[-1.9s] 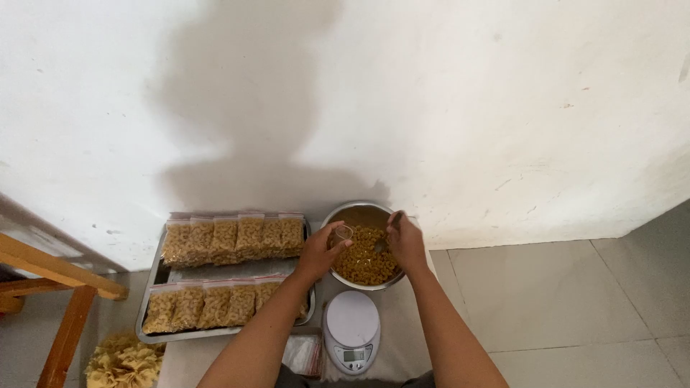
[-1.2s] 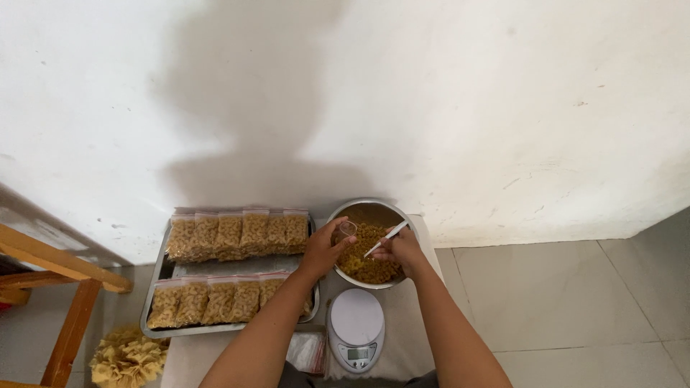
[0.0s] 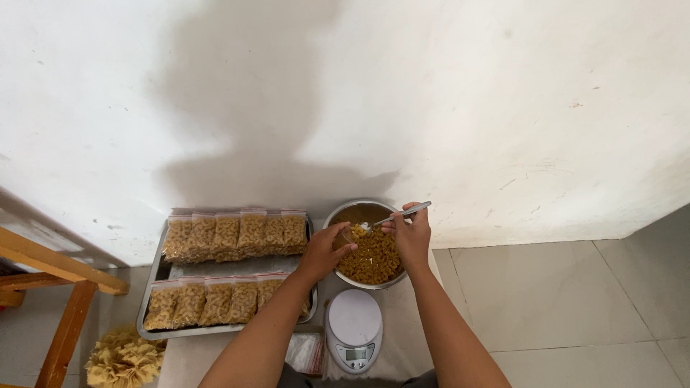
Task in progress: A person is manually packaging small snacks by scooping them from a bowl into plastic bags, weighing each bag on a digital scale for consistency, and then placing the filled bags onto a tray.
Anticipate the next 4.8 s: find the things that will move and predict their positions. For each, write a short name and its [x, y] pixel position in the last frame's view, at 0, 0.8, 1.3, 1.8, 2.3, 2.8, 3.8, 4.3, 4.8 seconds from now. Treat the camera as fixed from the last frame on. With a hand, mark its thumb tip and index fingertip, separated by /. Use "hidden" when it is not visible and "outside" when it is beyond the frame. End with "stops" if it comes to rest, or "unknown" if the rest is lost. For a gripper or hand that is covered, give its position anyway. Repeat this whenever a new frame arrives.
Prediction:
metal spoon: [392, 218] [379, 241] [377, 243] [394, 227] [393, 218] [390, 214] [374, 248] [394, 225] [392, 215]
small clear zip bag of snacks: [344, 236] [336, 226] [337, 226] [340, 231] [344, 235] [345, 234] [336, 223] [340, 230] [344, 233]
left hand: [355, 242]/[348, 222] [344, 227]/[336, 214] [345, 226]/[338, 213] [350, 232]/[342, 216] [355, 241]/[348, 222] [355, 241]/[347, 221] [343, 223]/[336, 211] [351, 232]/[342, 216] [355, 237]/[347, 219]
right hand: [398, 213]/[403, 209] [385, 235]/[385, 232] [376, 241]/[379, 237] [401, 223]/[407, 216] [401, 213]/[408, 208] [398, 210]/[402, 205] [377, 242]/[379, 238] [399, 221]/[404, 216] [399, 209]/[405, 206]

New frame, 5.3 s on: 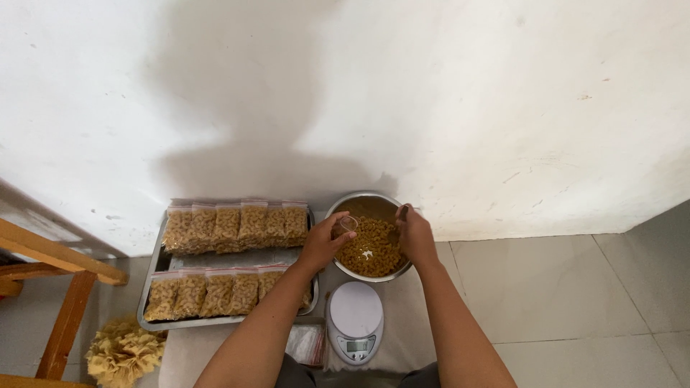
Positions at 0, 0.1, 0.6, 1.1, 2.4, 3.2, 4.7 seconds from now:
metal spoon: [400, 222] [396, 227] [380, 239] [398, 219] [377, 236] [396, 219] [380, 235]
right hand: [402, 219]/[399, 219] [397, 231]/[396, 226] [381, 237]/[383, 232] [404, 215]/[410, 209] [374, 236]/[375, 231] [404, 215]/[410, 209] [385, 230]/[389, 226]

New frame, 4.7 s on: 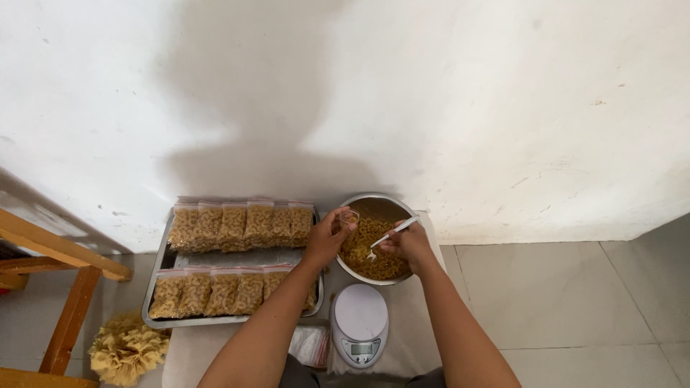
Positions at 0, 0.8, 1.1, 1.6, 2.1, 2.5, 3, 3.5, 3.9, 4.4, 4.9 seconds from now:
metal spoon: [386, 237] [400, 212] [402, 210] [386, 217] [431, 228] [424, 276] [411, 297] [477, 288] [464, 297] [412, 299] [425, 250]
small clear zip bag of snacks: [346, 221] [350, 230] [352, 229] [361, 230] [359, 247] [363, 300] [370, 313] [357, 322] [357, 322] [367, 308] [361, 266]
left hand: [354, 220]/[348, 208] [363, 235]/[355, 216] [363, 233]/[355, 215] [372, 235]/[365, 214] [369, 252]/[363, 226] [372, 313]/[370, 285] [377, 326]/[375, 295] [321, 284]/[320, 264] [323, 298]/[321, 277] [371, 329]/[369, 295] [372, 274]/[360, 260]
right hand: [391, 232]/[395, 228] [408, 208]/[415, 204] [411, 205]/[417, 202] [389, 215]/[389, 213] [439, 224]/[447, 221] [430, 272]/[432, 260] [416, 289]/[418, 282] [486, 285]/[495, 277] [471, 295]/[477, 284] [418, 296]/[421, 287] [432, 247]/[439, 239]

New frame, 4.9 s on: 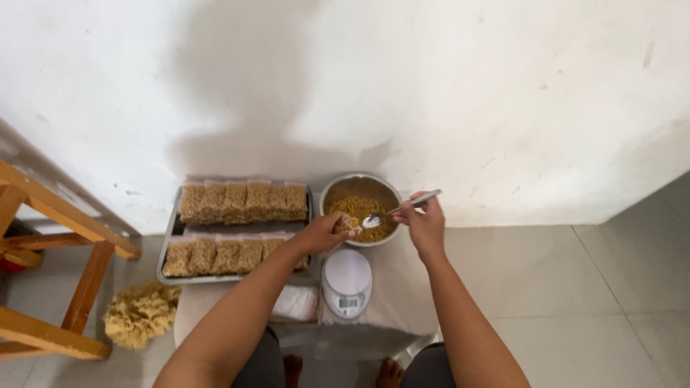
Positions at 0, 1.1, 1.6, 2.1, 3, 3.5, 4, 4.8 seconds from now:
metal spoon: [400, 208] [386, 194] [403, 181] [392, 198] [404, 239] [404, 246] [422, 243] [410, 224]
small clear zip bag of snacks: [347, 225] [345, 203] [344, 202] [343, 221] [353, 265] [351, 269] [341, 268] [355, 260]
left hand: [356, 231]/[347, 224] [354, 203]/[349, 202] [355, 206]/[347, 201] [354, 219]/[350, 209] [358, 273]/[350, 261] [357, 279]/[348, 257] [324, 255]/[319, 243] [358, 268]/[351, 260]
right hand: [405, 204]/[411, 199] [391, 191]/[398, 188] [409, 179]/[412, 178] [398, 196]/[402, 194] [408, 234]/[412, 229] [409, 240]/[410, 232] [427, 239]/[429, 231] [415, 221]/[418, 215]

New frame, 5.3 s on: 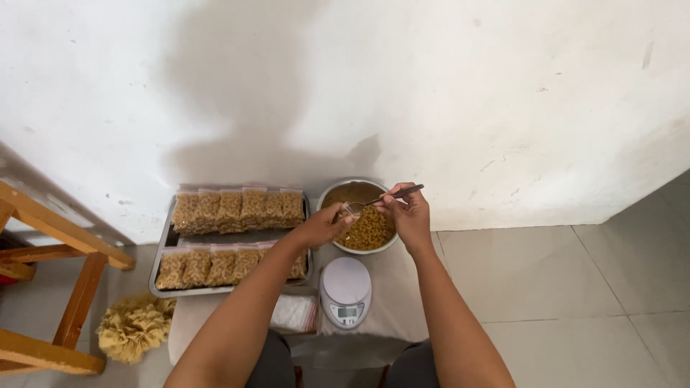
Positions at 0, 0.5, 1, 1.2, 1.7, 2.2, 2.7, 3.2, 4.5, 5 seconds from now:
metal spoon: [383, 198] [379, 200] [378, 202] [383, 201] [405, 198] [431, 219] [455, 228] [450, 229] [393, 272] [414, 239]
small clear zip bag of snacks: [347, 213] [344, 211] [345, 208] [342, 208] [339, 225] [354, 275] [343, 279] [343, 279] [352, 279] [344, 278]
left hand: [351, 214]/[351, 215] [350, 214]/[347, 202] [352, 210]/[349, 200] [349, 209]/[345, 202] [348, 226]/[344, 221] [360, 283]/[358, 266] [328, 259]/[326, 252] [334, 273]/[334, 260] [347, 291]/[349, 267] [333, 272]/[331, 254]
right hand: [387, 194]/[390, 193] [384, 198]/[389, 193] [382, 199]/[387, 195] [388, 197]/[395, 194] [411, 194]/[412, 194] [434, 216]/[438, 215] [460, 225]/[464, 222] [454, 226]/[459, 223] [402, 269]/[408, 264] [419, 237]/[425, 234]

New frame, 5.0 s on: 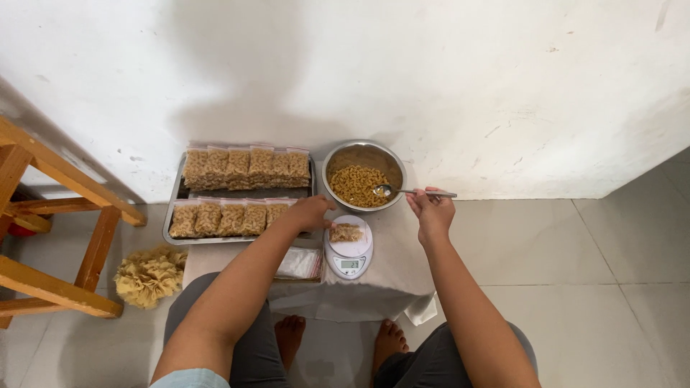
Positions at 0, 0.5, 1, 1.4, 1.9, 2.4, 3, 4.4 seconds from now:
metal spoon: [414, 193] [412, 198] [388, 221] [390, 227] [394, 225] [406, 225] [419, 193] [413, 199]
left hand: [336, 225]/[335, 210] [336, 226]/[333, 211] [339, 234]/[340, 222] [340, 236]/[339, 224] [339, 235]/[339, 224] [337, 233]/[337, 220] [335, 230]/[334, 217] [329, 225]/[331, 213]
right hand: [419, 191]/[426, 188] [418, 197]/[424, 191] [395, 216]/[397, 211] [396, 224]/[400, 220] [402, 221]/[406, 217] [414, 223]/[419, 219] [423, 193]/[430, 191] [419, 198]/[425, 192]

